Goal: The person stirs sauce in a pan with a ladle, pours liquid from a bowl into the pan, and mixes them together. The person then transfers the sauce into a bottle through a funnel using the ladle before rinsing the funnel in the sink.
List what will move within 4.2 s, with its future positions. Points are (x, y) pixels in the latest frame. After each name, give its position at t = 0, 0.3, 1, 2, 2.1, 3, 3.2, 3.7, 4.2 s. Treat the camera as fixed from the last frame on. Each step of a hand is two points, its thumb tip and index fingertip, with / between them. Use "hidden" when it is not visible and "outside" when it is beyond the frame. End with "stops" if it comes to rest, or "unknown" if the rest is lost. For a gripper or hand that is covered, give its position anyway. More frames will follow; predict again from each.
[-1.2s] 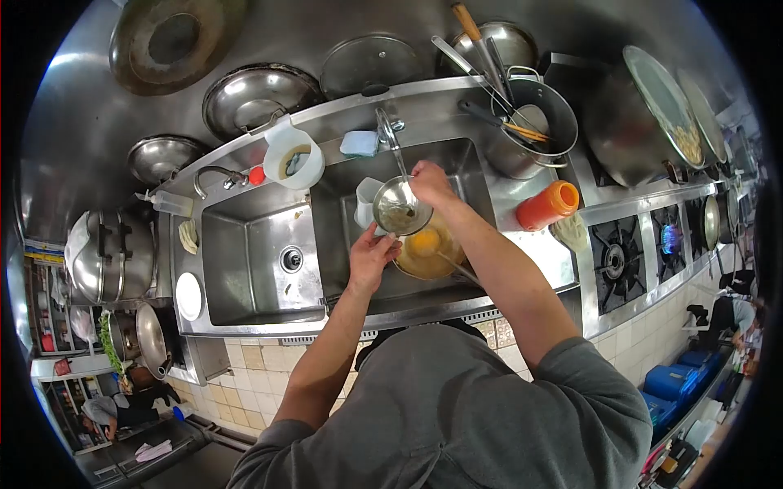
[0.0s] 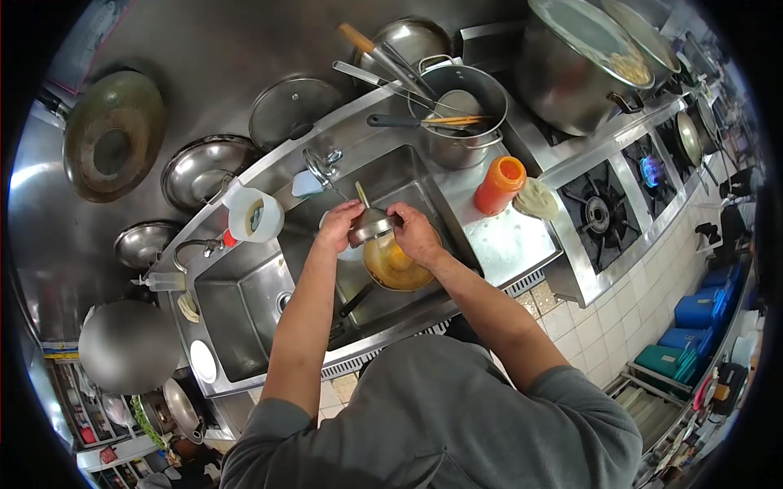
stainless steel funnel: (371, 224) (363, 231) (369, 208) (356, 211) (350, 216) (335, 211) (355, 224) (338, 198) (363, 182)
left hand: (362, 204)/(366, 205) (353, 196)/(357, 200) (331, 181)/(337, 186) (332, 228)/(346, 222) (333, 239)/(346, 236) (319, 242)/(321, 235) (339, 206)/(335, 196) (341, 204)/(340, 200) (347, 192)/(346, 190)
right hand: (396, 225)/(392, 214) (387, 229)/(378, 219) (378, 229)/(378, 218) (377, 213)/(378, 203) (371, 211)/(368, 202) (353, 196)/(351, 188) (375, 214)/(376, 202) (500, 261)/(495, 258) (548, 276)/(545, 272)

